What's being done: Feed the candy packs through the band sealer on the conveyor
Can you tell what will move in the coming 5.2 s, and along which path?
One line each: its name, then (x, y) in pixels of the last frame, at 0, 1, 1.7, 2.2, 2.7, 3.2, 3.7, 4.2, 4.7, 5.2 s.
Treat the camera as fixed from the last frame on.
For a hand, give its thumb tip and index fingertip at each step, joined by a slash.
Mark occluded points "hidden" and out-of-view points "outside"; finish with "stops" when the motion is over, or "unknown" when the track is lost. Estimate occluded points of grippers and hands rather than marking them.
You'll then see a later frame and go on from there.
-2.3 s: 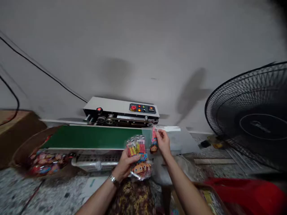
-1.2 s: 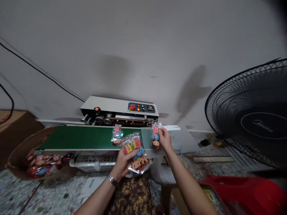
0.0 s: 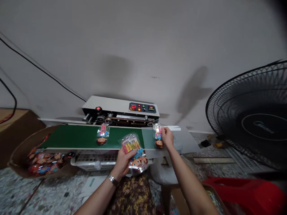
bunch of pink and yellow candy packs: (135, 153) (137, 150) (136, 149) (135, 150) (134, 152) (132, 153) (130, 149) (131, 153) stops
cartoon candy pack: (158, 136) (108, 135) (108, 135) hidden hidden hidden hidden hidden hidden hidden
cartoon candy pack: hidden hidden hidden hidden hidden hidden (145, 142) (158, 136) (135, 132) (135, 132)
left hand: (137, 150)/(134, 143) (139, 149)/(136, 141) (139, 149)/(134, 141) (137, 147)/(135, 140) (137, 149)/(132, 142) (136, 149)/(131, 142) (134, 146)/(129, 140) (134, 150)/(129, 144) (136, 150)/(132, 142) (136, 150)/(132, 144)
right hand: (162, 129)/(161, 130) (147, 137)/(146, 136) (144, 142)/(144, 137) (147, 142)/(145, 141) (143, 145)/(143, 137) (141, 145)/(138, 142) (149, 140)/(147, 140) (161, 130)/(160, 131) (141, 140)/(140, 139) (138, 143)/(135, 136)

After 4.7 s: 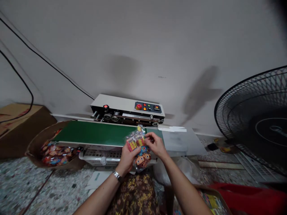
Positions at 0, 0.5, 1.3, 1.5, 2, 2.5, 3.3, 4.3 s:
cartoon candy pack: hidden hidden (150, 141) (160, 136) (150, 135) (150, 135) (150, 135) hidden
pink cartoon candy pack: hidden hidden hidden hidden hidden (144, 143) (157, 135) (92, 130)
right hand: (147, 138)/(146, 137) (144, 141)/(141, 135) (156, 136)/(154, 136) (165, 132)/(164, 133) (155, 129)/(155, 127) (150, 139)/(147, 138) (159, 129)/(159, 127) (142, 144)/(139, 138)

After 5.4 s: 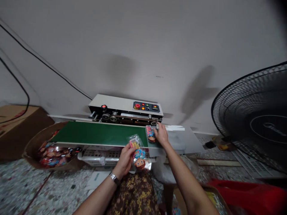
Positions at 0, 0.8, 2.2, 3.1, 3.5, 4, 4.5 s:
pink cartoon candy pack: (151, 134) (96, 130) hidden hidden hidden hidden hidden
cartoon candy pack: hidden (158, 134) (98, 131) hidden hidden hidden hidden
cartoon candy pack: hidden hidden (160, 134) (122, 133) hidden hidden hidden
small bunch of yellow candy packs: hidden hidden hidden (213, 202) (211, 199) (211, 197) (209, 197)
left hand: (138, 147)/(138, 144) (136, 145)/(134, 142) (135, 150)/(133, 145) (139, 165)/(136, 159) unknown
right hand: (154, 129)/(156, 123) (160, 134)/(161, 132) (161, 131)/(163, 130) (212, 214)/(211, 213) (219, 199)/(223, 197) (218, 197)/(220, 197) (214, 191)/(215, 190)

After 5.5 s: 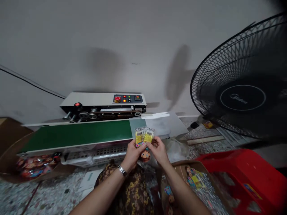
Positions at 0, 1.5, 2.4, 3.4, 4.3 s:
small bunch of yellow candy packs: (144, 143) (117, 134) (119, 135) (122, 140) hidden
yellow cartoon candy pack: hidden (143, 124) (98, 129) hidden hidden
yellow cartoon candy pack: hidden hidden (142, 125) (89, 131) (89, 131)
yellow cartoon candy pack: hidden hidden hidden (143, 125) (89, 130)
left hand: (146, 144)/(145, 139) (117, 131)/(114, 129) (121, 133)/(119, 130) (125, 135)/(123, 134) (122, 133)/(124, 131)
right hand: (149, 142)/(152, 138) (146, 122)/(149, 119) (145, 121)/(146, 120) (145, 120)/(148, 119) (145, 122)/(149, 118)

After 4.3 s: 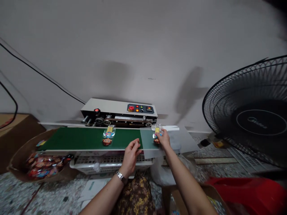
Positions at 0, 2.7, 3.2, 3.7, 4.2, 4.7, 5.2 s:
large bunch of yellow candy packs: hidden (202, 205) (199, 202) (195, 199) (170, 192) (154, 170) (141, 156)
right hand: (157, 132)/(160, 129) (202, 194)/(204, 194) unknown

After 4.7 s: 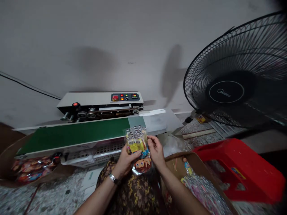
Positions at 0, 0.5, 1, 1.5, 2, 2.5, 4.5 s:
large bunch of yellow candy packs: (139, 150) (126, 141) (119, 140) (120, 140) (121, 139) (122, 140) (93, 152)
yellow cartoon candy pack: hidden (138, 129) (144, 123) (129, 123) (129, 123) (129, 123) hidden
left hand: (140, 152)/(137, 142) (130, 142)/(126, 135) (121, 141)/(119, 135) (122, 140)/(120, 133) (124, 140)/(121, 133) (124, 142)/(122, 134) (92, 165)/(90, 150)
right hand: (149, 142)/(147, 139) (143, 130)/(142, 130) (145, 118)/(146, 118) (135, 118)/(135, 115) (129, 126)/(129, 127) (131, 123)/(130, 123) (104, 135)/(108, 129)

